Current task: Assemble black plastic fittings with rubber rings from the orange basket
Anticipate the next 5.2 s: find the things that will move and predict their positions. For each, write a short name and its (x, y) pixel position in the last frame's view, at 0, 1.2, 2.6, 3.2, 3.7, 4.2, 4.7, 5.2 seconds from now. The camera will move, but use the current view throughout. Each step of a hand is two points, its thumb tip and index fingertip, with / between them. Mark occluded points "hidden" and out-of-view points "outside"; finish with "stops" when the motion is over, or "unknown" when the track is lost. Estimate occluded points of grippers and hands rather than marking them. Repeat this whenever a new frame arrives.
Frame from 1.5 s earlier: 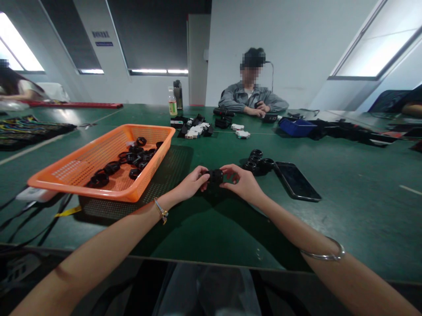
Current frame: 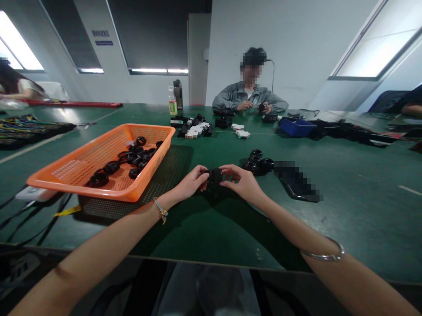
left hand: (209, 174)/(207, 174) (210, 174)/(208, 174) (210, 175)/(208, 175) (211, 175)/(208, 174) (210, 175)/(208, 175) (211, 176)/(208, 175) (212, 174)/(210, 175) (215, 181)/(214, 179)

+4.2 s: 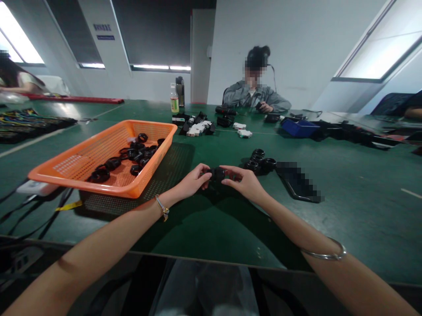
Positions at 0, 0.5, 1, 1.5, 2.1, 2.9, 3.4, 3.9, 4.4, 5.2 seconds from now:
left hand: (212, 174)/(209, 173) (213, 173)/(211, 173) (217, 179)/(215, 177) (215, 185)/(216, 177) (208, 165)/(213, 179) (205, 166)/(210, 179) stops
right hand: (222, 181)/(217, 168) (219, 183)/(216, 170) (221, 183)/(215, 168) (220, 184)/(215, 174) (219, 184)/(214, 171) (216, 184)/(213, 176) (217, 184)/(207, 172) (211, 186)/(209, 175) (213, 185)/(211, 176) (213, 184)/(209, 173)

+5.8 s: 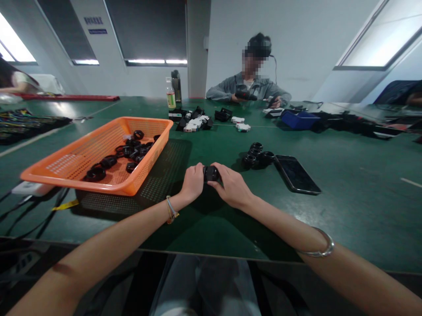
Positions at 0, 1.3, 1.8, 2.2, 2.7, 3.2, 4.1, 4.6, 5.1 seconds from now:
black round plastic fitting: (210, 174) (240, 158) (245, 157) (243, 157) (244, 160) (250, 156) stops
black round plastic fitting: (109, 162) (109, 162) hidden hidden hidden (205, 158) (216, 168) (220, 164) (218, 168)
left hand: (199, 169)/(205, 175) (212, 169)/(211, 164) (132, 145)/(129, 143) unknown
right hand: (208, 181)/(208, 168) (235, 159)/(239, 156) (241, 156)/(247, 150) (238, 159)/(241, 154) (238, 160)/(239, 154) (220, 164)/(211, 172) (218, 176)/(213, 163) (221, 172)/(219, 159) (220, 175)/(218, 162)

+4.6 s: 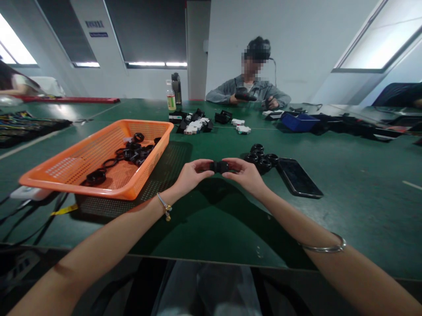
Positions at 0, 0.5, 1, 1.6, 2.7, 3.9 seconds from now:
left hand: (214, 174)/(213, 163) (212, 177)/(211, 171) stops

